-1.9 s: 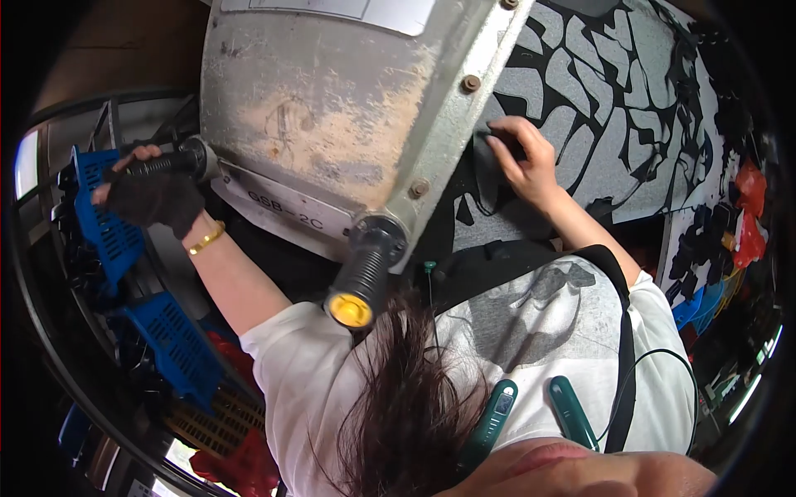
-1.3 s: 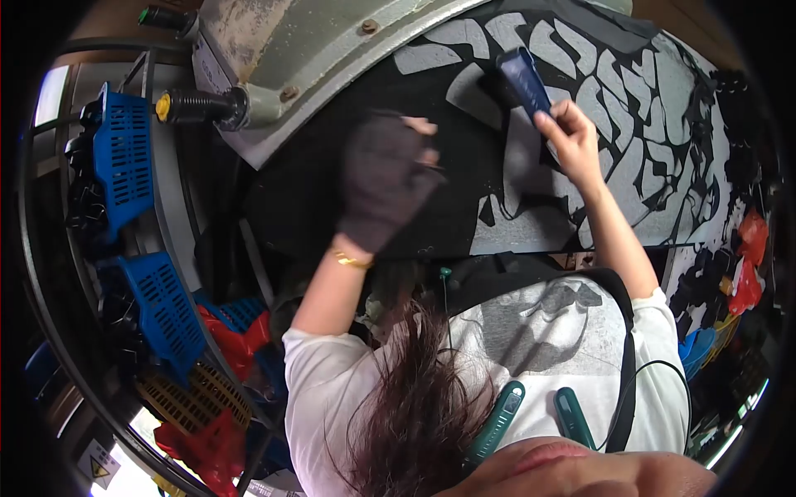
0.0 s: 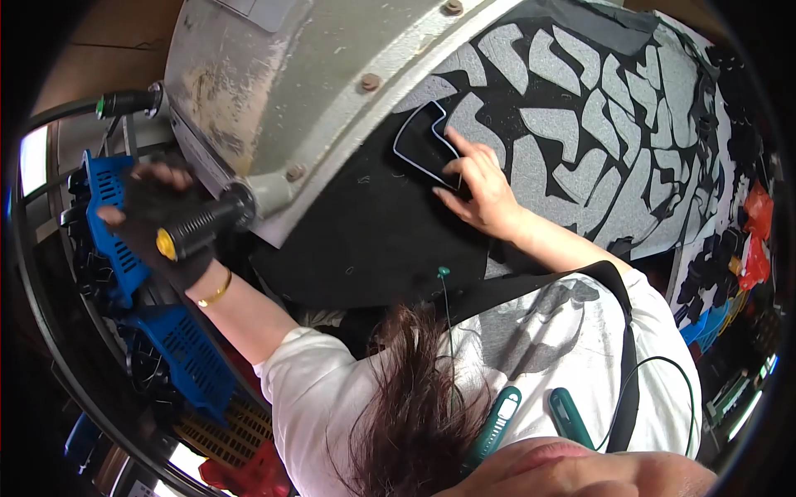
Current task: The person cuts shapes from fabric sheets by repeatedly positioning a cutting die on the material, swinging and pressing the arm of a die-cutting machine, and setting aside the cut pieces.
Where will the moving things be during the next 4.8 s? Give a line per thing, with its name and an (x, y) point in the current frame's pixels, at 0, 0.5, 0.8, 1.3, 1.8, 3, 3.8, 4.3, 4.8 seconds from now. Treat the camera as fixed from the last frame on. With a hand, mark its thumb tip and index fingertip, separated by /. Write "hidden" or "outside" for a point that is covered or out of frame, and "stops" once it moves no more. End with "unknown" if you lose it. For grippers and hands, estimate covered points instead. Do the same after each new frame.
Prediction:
grey metal swing arm of the die-cutting press: (280, 81) (360, 130) (362, 131) (285, 79) (211, 88) (211, 88) (224, 85) (220, 91) (215, 97)
blue steel cutting die: (427, 144) (437, 134) (444, 128) (455, 117) (484, 128) (344, 119) (327, 100) (327, 107) (326, 114)
black fabric sheet with cutouts: (429, 211) (429, 211) (429, 211) (429, 211) (413, 208) (421, 203) stops
left hand: (101, 211)/(138, 166) (105, 186)/(115, 164) (111, 195)/(123, 165) (97, 164)/(91, 163) (326, 148)/(316, 118) (216, 132)/(189, 126) (59, 139)/(75, 135) unknown
right hand: (445, 191)/(454, 172) (497, 193)/(500, 187) (487, 195)/(492, 187) (475, 164)/(485, 148) (497, 182)/(501, 162) (373, 151)/(372, 135) (342, 171)/(339, 132) unknown

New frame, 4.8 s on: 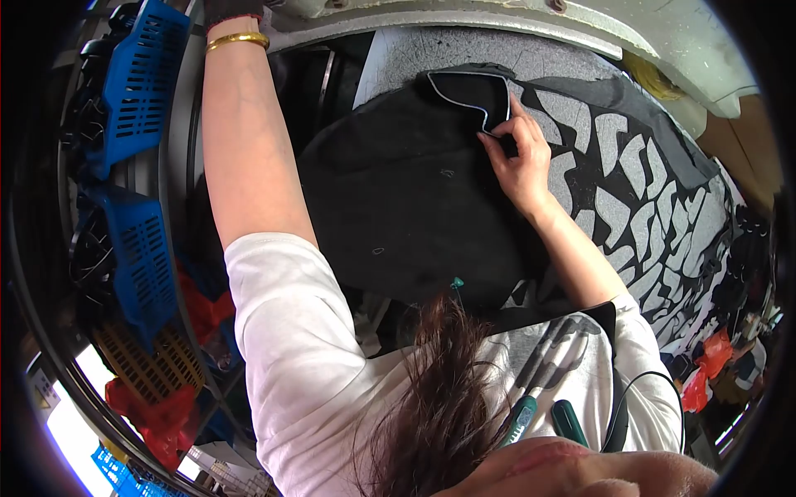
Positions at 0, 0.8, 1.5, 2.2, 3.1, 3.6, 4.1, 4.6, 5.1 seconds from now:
grey metal swing arm of the die-cutting press: (386, 9) (534, 87) (510, 93) (433, 3) (433, 3) (433, 3) outside (515, 66) (496, 80)
blue steel cutting die: (478, 98) hidden hidden (506, 53) (515, 119) (440, 110) (451, 111) hidden hidden
black fabric sheet with cutouts: (463, 209) (463, 209) (463, 209) (485, 195) (470, 212) stops
left hand: outside (215, 98)/(240, 75) (209, 95)/(270, 62) (380, 114)/(359, 108) (416, 83)/(429, 67) outside outside (207, 80)/(278, 61) (249, 118)/(316, 87)
right hand: (485, 135)/(501, 132) (553, 169)/(558, 166) (540, 167)/(548, 160) (517, 76)/(511, 52) (525, 170)/(537, 163) (478, 138)/(483, 129) (487, 143)/(493, 134) (540, 176)/(551, 161) (546, 174)/(549, 169)

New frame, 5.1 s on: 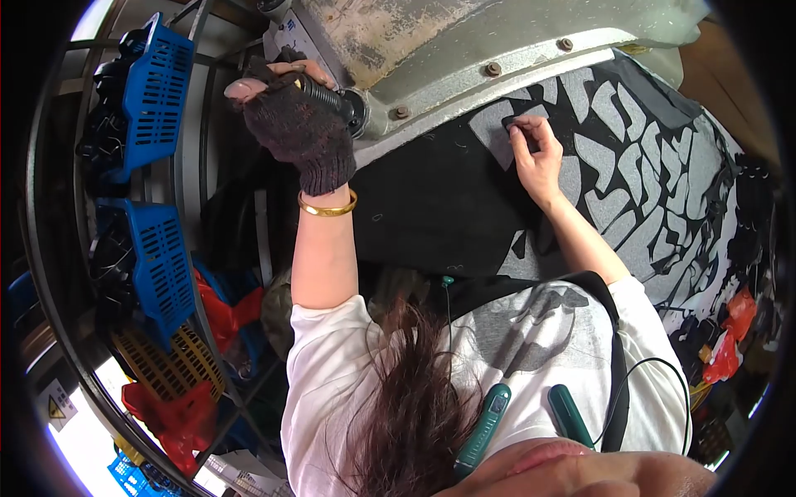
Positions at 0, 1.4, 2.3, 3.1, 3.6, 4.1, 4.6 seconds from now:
grey metal swing arm of the die-cutting press: (429, 43) outside outside outside outside outside (341, 20)
blue steel cutting die: hidden hidden (632, 292) (574, 237) (534, 186) (525, 190) (523, 188)
stack of cut black fabric pieces: hidden (576, 284) (659, 346) hidden hidden hidden hidden
left hand: (238, 98)/(283, 70) (565, 291)/(563, 282) (629, 287)/(625, 290) (577, 237)/(572, 247) (506, 155)/(485, 133) outside (194, 9)/outside
right hand: (513, 129)/(516, 123) (596, 305)/(599, 298) (657, 348)/(658, 349) (680, 301)/(684, 297) (522, 232)/(539, 206) (519, 223)/(535, 211) (522, 223)/(534, 211)

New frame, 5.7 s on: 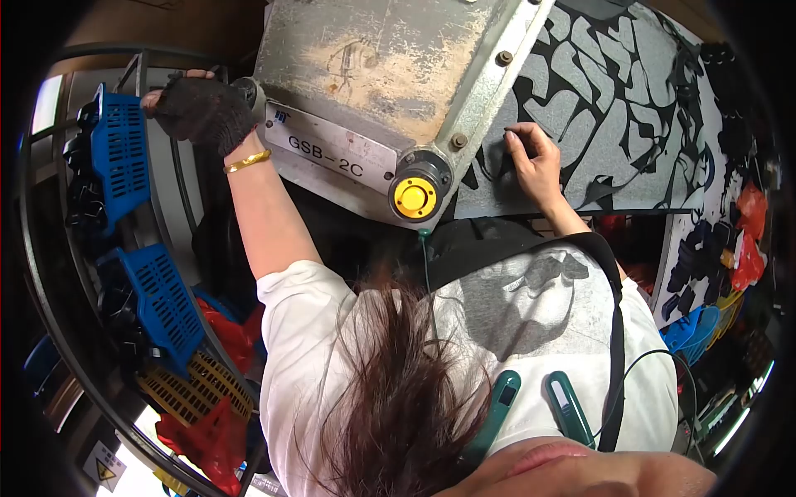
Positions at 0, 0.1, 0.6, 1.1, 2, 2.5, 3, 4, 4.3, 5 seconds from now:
grey metal swing arm of the die-cutting press: (379, 81) (372, 76) (301, 23) outside stops
blue steel cutting die: hidden hidden (543, 109) (574, 23) hidden (712, 69) (603, 64) (657, 115) (632, 198) (588, 89)
black fabric sheet with cutouts: (510, 137) (510, 137) (510, 137) (422, 131) (525, 121) (544, 98) (524, 98) (551, 84) (522, 85) (504, 81)
left hand: (149, 116)/(166, 88) (148, 105)/(163, 81) (156, 116)/(154, 123) (282, 139)/(274, 138) unknown
right hand: (509, 135)/(511, 131) (500, 130)/(502, 124) (539, 116)/(533, 107) (577, 18)/(583, 15) unknown

